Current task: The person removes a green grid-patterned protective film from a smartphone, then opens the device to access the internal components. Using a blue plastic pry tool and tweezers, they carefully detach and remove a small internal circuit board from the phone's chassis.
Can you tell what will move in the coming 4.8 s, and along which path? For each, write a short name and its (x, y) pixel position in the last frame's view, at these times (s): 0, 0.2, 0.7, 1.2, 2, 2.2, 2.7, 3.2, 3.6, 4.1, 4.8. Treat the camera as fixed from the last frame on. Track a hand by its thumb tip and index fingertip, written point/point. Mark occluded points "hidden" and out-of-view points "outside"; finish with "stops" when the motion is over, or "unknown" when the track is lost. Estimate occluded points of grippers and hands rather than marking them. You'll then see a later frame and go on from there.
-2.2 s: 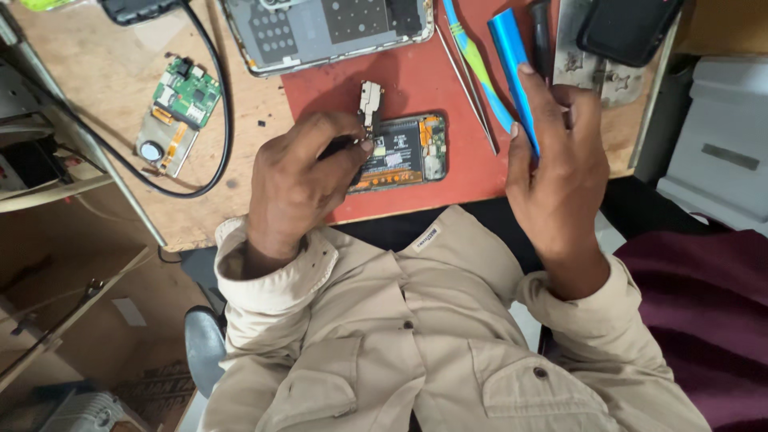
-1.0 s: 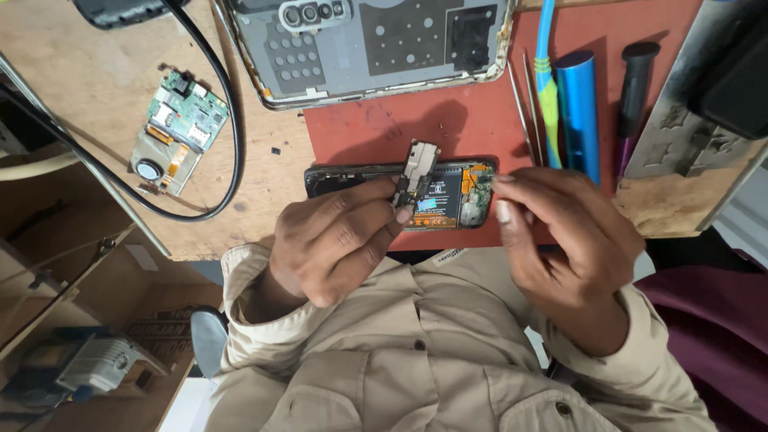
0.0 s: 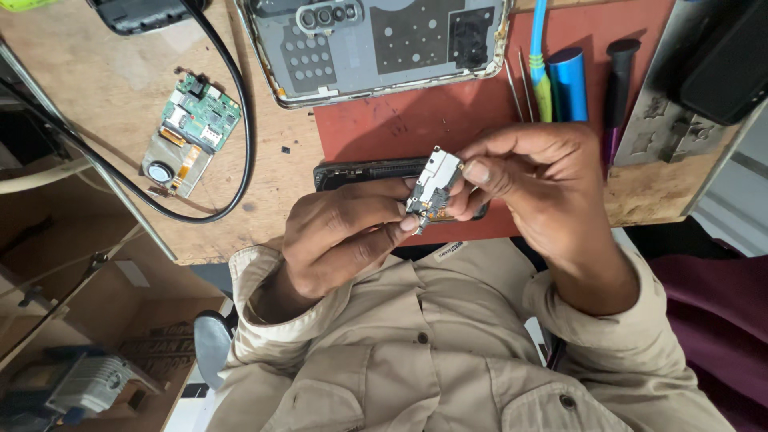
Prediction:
small silver and black phone module: (433, 185) (432, 188) (431, 197) (409, 170) (387, 189) (378, 179) stops
metal tweezers: (523, 110) (523, 110) (523, 110) (523, 110) (523, 110) (523, 110) (523, 110) (523, 110) (578, 195) (602, 216) (542, 250)
left hand: (413, 230)/(409, 222) (416, 228)/(407, 226) (412, 245)/(412, 232) (395, 210)/(379, 221) (371, 189)/(368, 173) (380, 188)/(378, 163) (457, 219)/(426, 241) (468, 394)/(489, 369) outside (436, 290)/(443, 215) (410, 273)/(433, 205)
right hand: (472, 162)/(459, 164) (478, 171)/(458, 165) (478, 181)/(463, 179) (460, 169)/(467, 162) (537, 167)/(543, 165) (517, 209)/(521, 209) (481, 200)/(492, 207) (515, 160)/(536, 158) (571, 240)/(583, 223) (552, 207)/(561, 200) (493, 215)/(516, 211)

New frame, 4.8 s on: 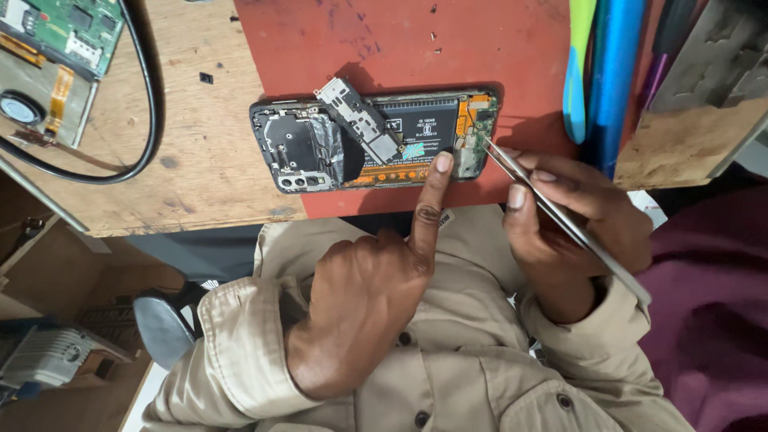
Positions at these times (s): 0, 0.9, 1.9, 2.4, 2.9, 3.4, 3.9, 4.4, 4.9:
metal tweezers: (566, 221) (544, 208) (531, 209) (488, 210) (495, 220) (559, 207) (573, 193) (573, 199) (574, 192)
left hand: (401, 248)/(435, 164) (392, 246)/(433, 162) (376, 208)/(449, 140) (378, 211)/(450, 145) (380, 211)/(445, 145) (384, 214)/(451, 144) (379, 215)/(439, 142) (380, 215)/(439, 145) (386, 214)/(441, 143)
right hand: (514, 178)/(549, 174) (497, 187)/(539, 175) (490, 193)/(513, 177) (469, 200)/(481, 188) (468, 208)/(480, 193) (515, 183)/(553, 163) (509, 154)/(536, 150) (515, 173)/(545, 159) (519, 166)/(535, 149)

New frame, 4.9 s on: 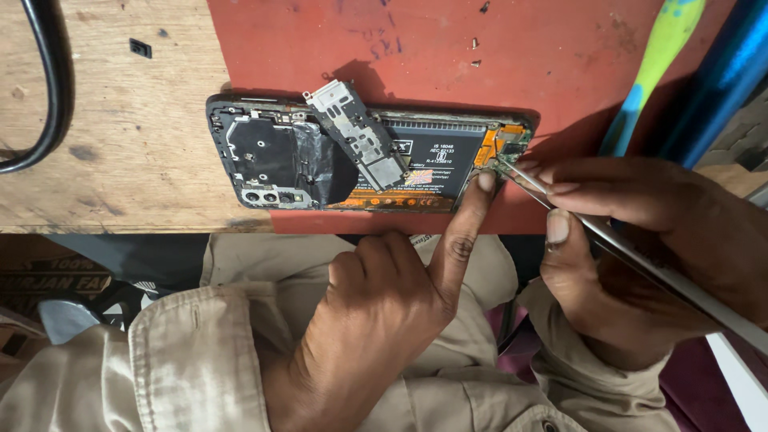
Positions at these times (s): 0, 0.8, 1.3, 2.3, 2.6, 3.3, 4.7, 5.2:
metal tweezers: (641, 262) (636, 264) (585, 279) (532, 264) (519, 262) (525, 268) (665, 222) (649, 220)
left hand: (398, 244)/(480, 176) (394, 251)/(475, 178) (391, 253)/(464, 174) (400, 256)/(456, 176) (402, 255)/(456, 175) (400, 261)/(455, 177) (405, 267)/(482, 191) (395, 263)/(476, 192)
right hand: (556, 206)/(581, 193) (565, 227)/(573, 198) (534, 233)/(554, 207) (500, 229)/(535, 217) (498, 225)/(525, 216) (495, 225)/(524, 220) (579, 170)/(594, 188) (564, 163)/(573, 184)

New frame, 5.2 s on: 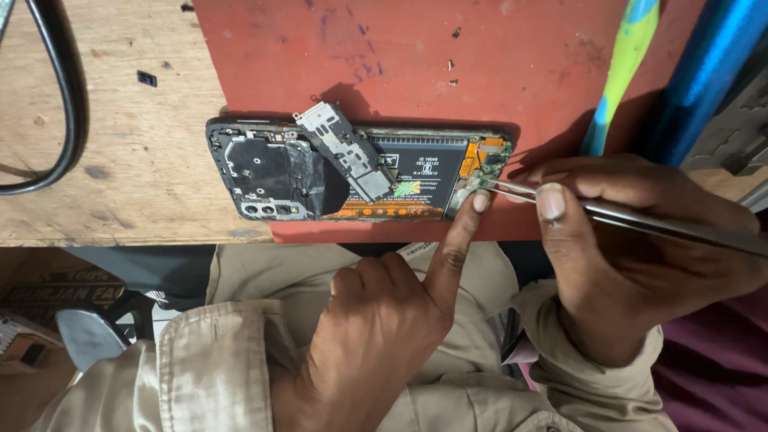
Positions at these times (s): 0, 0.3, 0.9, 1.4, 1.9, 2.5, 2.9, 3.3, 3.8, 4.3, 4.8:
metal tweezers: (642, 221) (644, 208) (637, 127) (640, 260) (605, 300) (567, 283) (570, 283) (545, 290) (570, 284) stops
right hand: (557, 166)/(567, 186) (549, 158)/(554, 175) (521, 148)/(533, 144) (537, 187)/(554, 188) (538, 222)/(563, 223) (515, 225)/(546, 229) (520, 225)/(551, 230) (500, 225)/(530, 228) (516, 228)/(552, 231) (514, 221)/(543, 225) (516, 222)/(548, 217)

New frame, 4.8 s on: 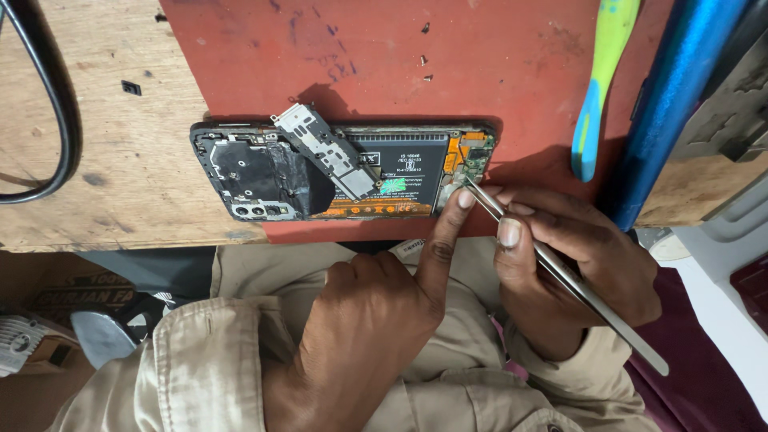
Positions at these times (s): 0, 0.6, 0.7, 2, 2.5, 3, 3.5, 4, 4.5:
metal tweezers: (564, 275) (544, 291) (562, 292) (545, 289) (541, 296) (546, 291) (539, 292) (538, 290) (549, 292)
right hand: (505, 214)/(537, 208) (492, 220)/(510, 223) (497, 209)/(521, 210) (491, 211)/(517, 224) (484, 217)/(510, 229) (492, 211)/(521, 225) (495, 213)/(518, 226) (487, 207)/(514, 223) (490, 211)/(523, 226)

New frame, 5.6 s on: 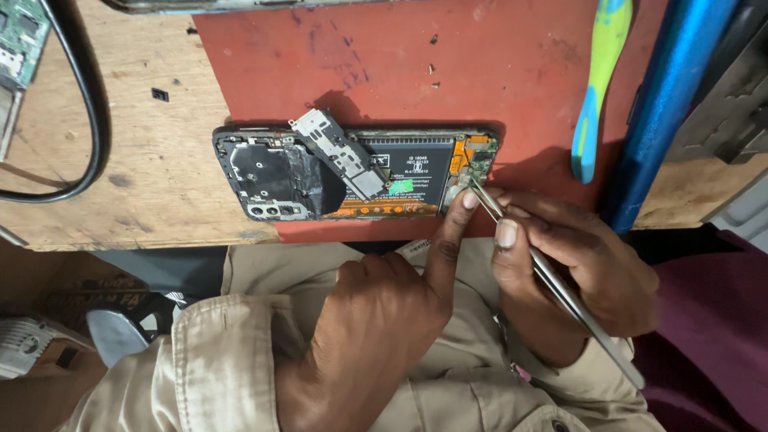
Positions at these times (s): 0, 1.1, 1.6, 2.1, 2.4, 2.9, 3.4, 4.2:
metal tweezers: (554, 282) (533, 285) (529, 290) (536, 293) (590, 271) (634, 253) (574, 258) (558, 263)
left hand: (404, 268)/(457, 193) (402, 271)/(454, 193) (404, 270)/(453, 196) (401, 270)/(452, 196) (398, 268)/(454, 194) (398, 273)/(457, 197) (394, 273)/(458, 199) (378, 261)/(446, 188)
right hand: (503, 209)/(528, 224) (483, 221)/(508, 220) (481, 213)/(502, 214) (488, 216)/(505, 209) (506, 192)/(533, 194) (550, 193)/(573, 197) (519, 225)/(545, 208) (498, 212)/(522, 207)

